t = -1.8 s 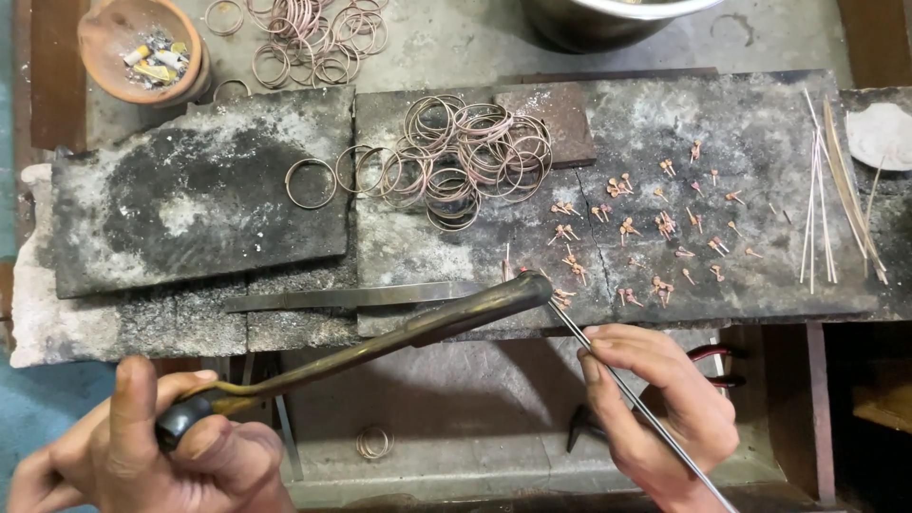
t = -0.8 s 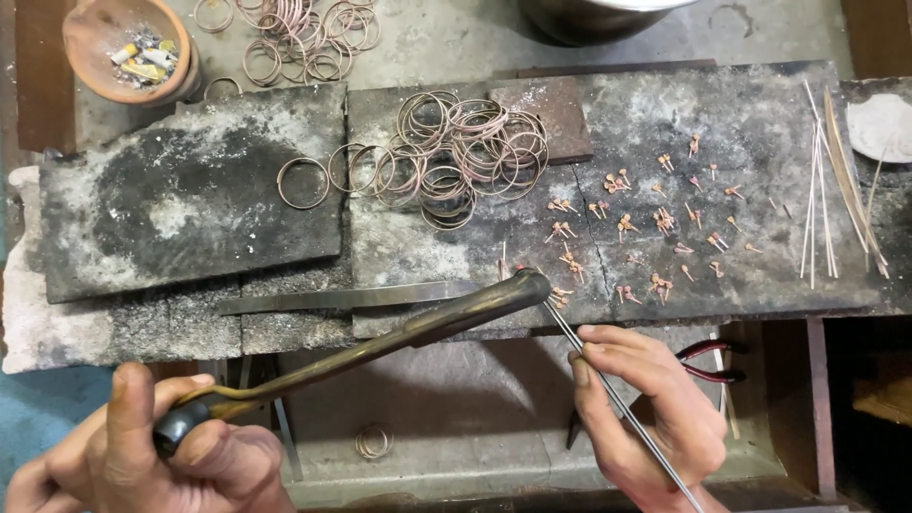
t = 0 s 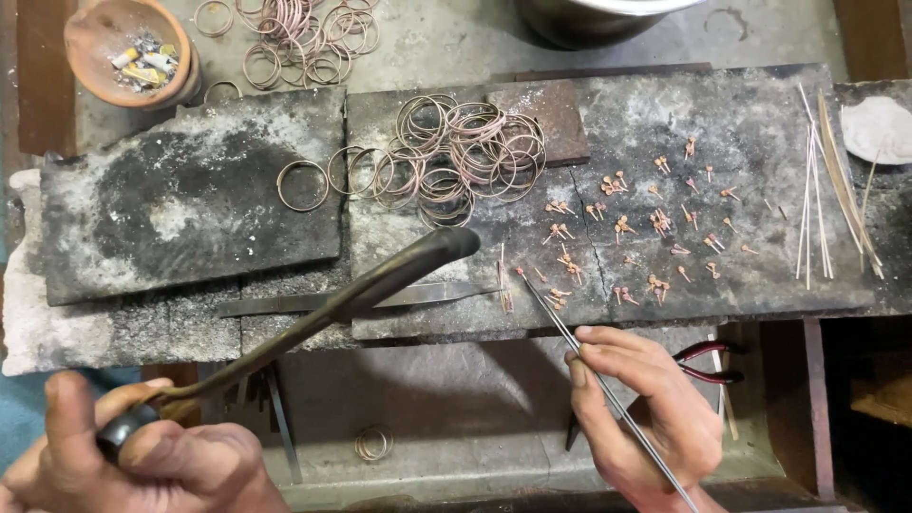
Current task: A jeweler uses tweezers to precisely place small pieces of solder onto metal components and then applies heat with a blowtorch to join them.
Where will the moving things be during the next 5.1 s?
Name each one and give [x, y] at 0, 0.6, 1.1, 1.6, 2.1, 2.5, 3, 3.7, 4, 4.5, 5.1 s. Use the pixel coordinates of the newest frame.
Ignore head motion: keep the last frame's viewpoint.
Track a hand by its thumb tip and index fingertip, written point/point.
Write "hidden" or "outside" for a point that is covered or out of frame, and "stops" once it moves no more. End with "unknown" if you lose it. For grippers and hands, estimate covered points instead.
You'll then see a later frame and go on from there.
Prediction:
brass blowtorch: [302, 331] [282, 328] [275, 334] [273, 336] [311, 370] [331, 373] [338, 388] [329, 393] stops
flat steel tweezers: [610, 395] [648, 373] [619, 392] [611, 383] [670, 358] [651, 368] [646, 366] [646, 359] stops
left hand: [123, 440]/[55, 379] [106, 434]/[53, 362] [90, 444]/[37, 371] [89, 449]/[32, 377] [109, 437]/[67, 370] [140, 434]/[94, 367] [152, 442]/[74, 386] [159, 454]/[80, 423] [143, 462]/[49, 411] [182, 452]/[112, 435] [144, 448]/[60, 399]
right hand: [577, 362]/[587, 353] [591, 355]/[600, 339] [599, 370]/[596, 350] [594, 364]/[598, 345] [641, 353]/[649, 328] [625, 362]/[637, 345] [620, 361]/[634, 345] [620, 352]/[628, 335] stops

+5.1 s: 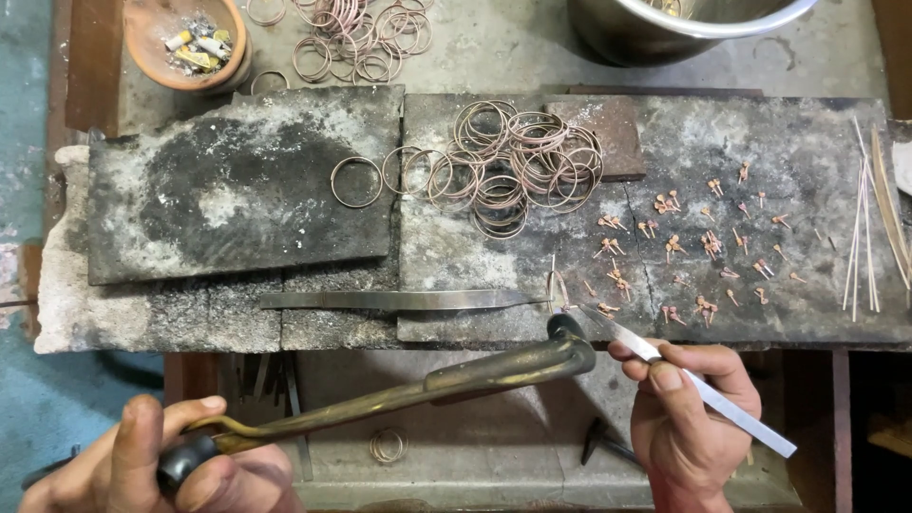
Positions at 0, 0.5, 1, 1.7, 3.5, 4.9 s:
brass blowtorch: [379, 402] [380, 407] [377, 415] [375, 427] [349, 407] [382, 170]
left hand: [198, 441]/[122, 385] [241, 441]/[134, 391] [204, 455]/[175, 380] [189, 437]/[210, 423] [132, 470]/[178, 454] [363, 323]/[326, 264]
right hand: [665, 373]/[669, 357] [664, 374]/[669, 358] [664, 374]/[669, 358] [660, 373]/[667, 357] [660, 373]/[669, 361] [613, 355]/[638, 328]

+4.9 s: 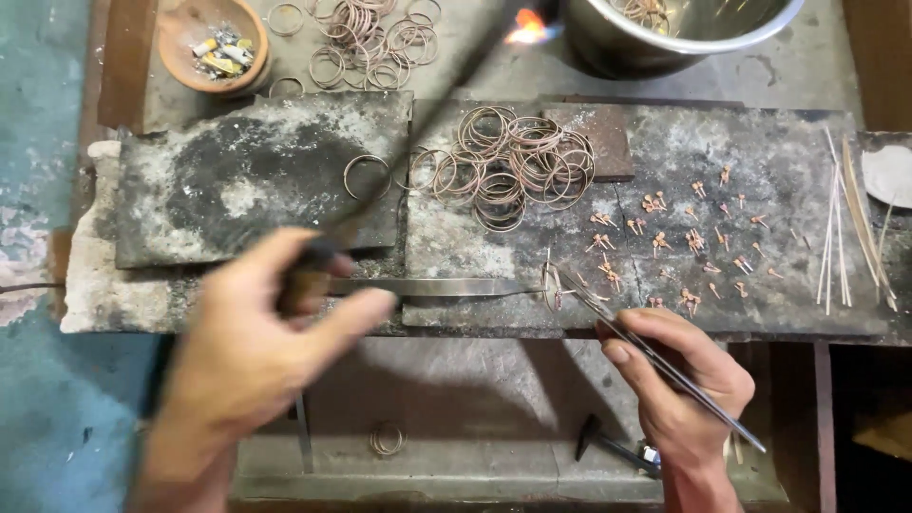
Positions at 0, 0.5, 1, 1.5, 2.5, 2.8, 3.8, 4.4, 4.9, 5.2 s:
brass blowtorch: [399, 164] [546, 173] [546, 171] [546, 177] [545, 180] [541, 176] [320, 181] [298, 221] [316, 259] [320, 276]
flat steel tweezers: [667, 369] [700, 376] [626, 419] [668, 356] [680, 346] [676, 430] [617, 432] [654, 378] [662, 395] [681, 381]
left hand: [378, 303]/[344, 250] [430, 301]/[428, 270] [430, 300]/[428, 268] [432, 295]/[427, 269] [435, 296]/[429, 278] [464, 306]/[416, 274] [303, 310]/[244, 289] [234, 352]/[191, 325] [218, 376]/[191, 328] [221, 381]/[194, 337]
right hand: [610, 342]/[633, 317] [642, 338]/[659, 328] [596, 372]/[610, 366] [645, 341]/[630, 329] [638, 323]/[632, 315] [640, 401]/[655, 376] [602, 420]/[616, 403] [611, 341]/[622, 322] [620, 359]/[622, 343] [625, 348]/[627, 328]

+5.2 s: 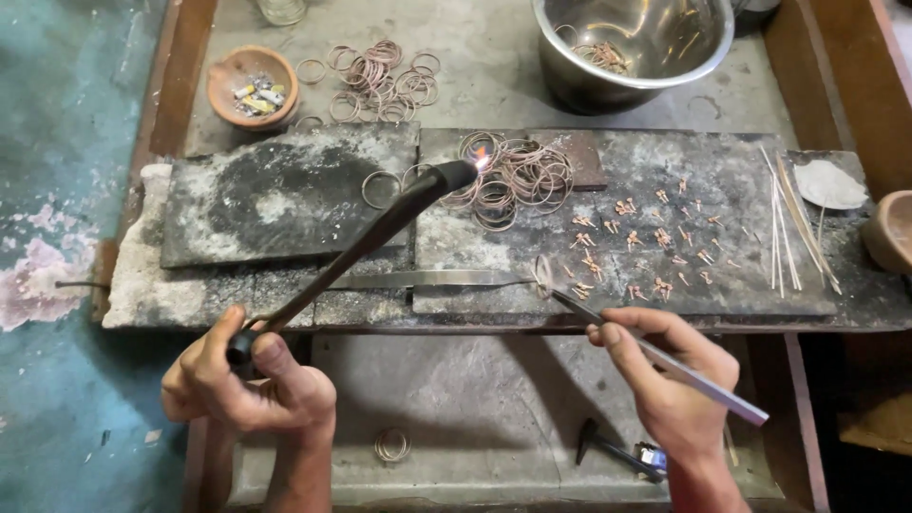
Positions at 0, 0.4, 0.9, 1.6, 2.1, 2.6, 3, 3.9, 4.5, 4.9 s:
brass blowtorch: [342, 264] [358, 283] [374, 278] [389, 304] [416, 314] [385, 318] [399, 339] [395, 351] stops
flat steel tweezers: [656, 355] [680, 327] [700, 378] [622, 388] [619, 384] [703, 341] [685, 339] [674, 337] stops
left hand: [260, 344]/[234, 315] [258, 364]/[223, 331] [260, 343]/[238, 316] [279, 339]/[260, 308] [309, 339]/[288, 307] [266, 363]/[235, 322] [256, 391]/[211, 339] [254, 408]/[221, 350] [274, 404]/[263, 372] [272, 406]/[261, 366]
right hand: [606, 329]/[607, 314] [652, 316]/[650, 297] [646, 357]/[650, 347] [595, 361]/[605, 356] [593, 364]/[603, 356] [660, 336]/[671, 318] [648, 328]/[655, 316] [644, 336]/[651, 318] stops

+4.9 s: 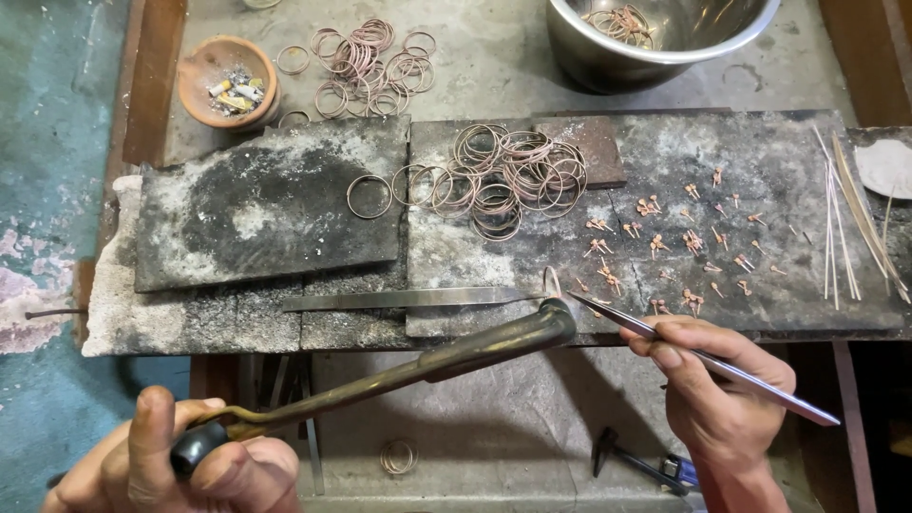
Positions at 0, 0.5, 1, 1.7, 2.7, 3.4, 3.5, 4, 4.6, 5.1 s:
brass blowtorch: [378, 383] [372, 376] [326, 312] [317, 308] [313, 312] [302, 316] [305, 315] [306, 316] [308, 317] [301, 314]
flat steel tweezers: [701, 356] [699, 356] [693, 359] [714, 379] [722, 401] [738, 369] [784, 362] [741, 368] [703, 270] [736, 303]
left hand: [240, 456]/[215, 424] [217, 464]/[150, 389] [191, 411]/[136, 347] [183, 402]/[135, 344] [181, 404]/[133, 345] [164, 413]/[121, 351] [165, 411]/[123, 350] [168, 414]/[123, 349] [171, 408]/[131, 348] [157, 412]/[123, 348]
right hand: [661, 356]/[671, 331] [660, 350]/[671, 331] [635, 332]/[637, 322] [655, 350]/[662, 343] [653, 365]/[670, 345] [651, 354]/[651, 328] [670, 331]/[675, 316] [660, 347]/[668, 333] [663, 305]/[635, 279] [658, 331]/[650, 311]

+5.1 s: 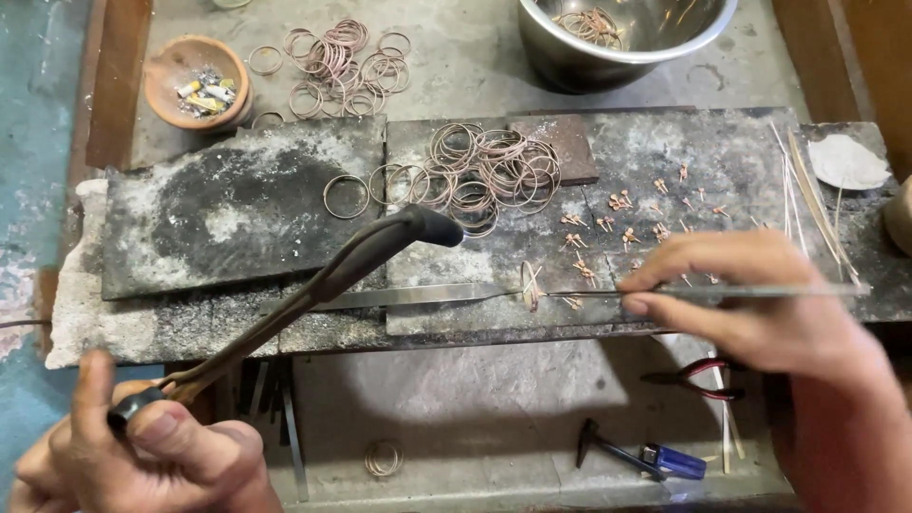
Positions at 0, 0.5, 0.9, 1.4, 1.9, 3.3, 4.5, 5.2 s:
brass blowtorch: [282, 315] [287, 316] [286, 316] [284, 315] [286, 321] [369, 371] [371, 377] [369, 380]
flat steel tweezers: [705, 291] [679, 367] [682, 367] [682, 377] [688, 390] [663, 352] [658, 347] [657, 346]
left hand: [134, 418]/[95, 355] [140, 419]/[99, 353] [139, 421]/[97, 354] [139, 421]/[95, 358] [137, 427]/[93, 359] [198, 432]/[154, 373] [205, 434]/[145, 376] [206, 435]/[147, 379]
right hand: [635, 320]/[626, 301] [618, 345]/[627, 331] [619, 345]/[628, 332] [613, 346]/[619, 335] [623, 364]/[634, 342] [642, 351]/[643, 326] [633, 348]/[637, 323] [633, 347]/[636, 322]

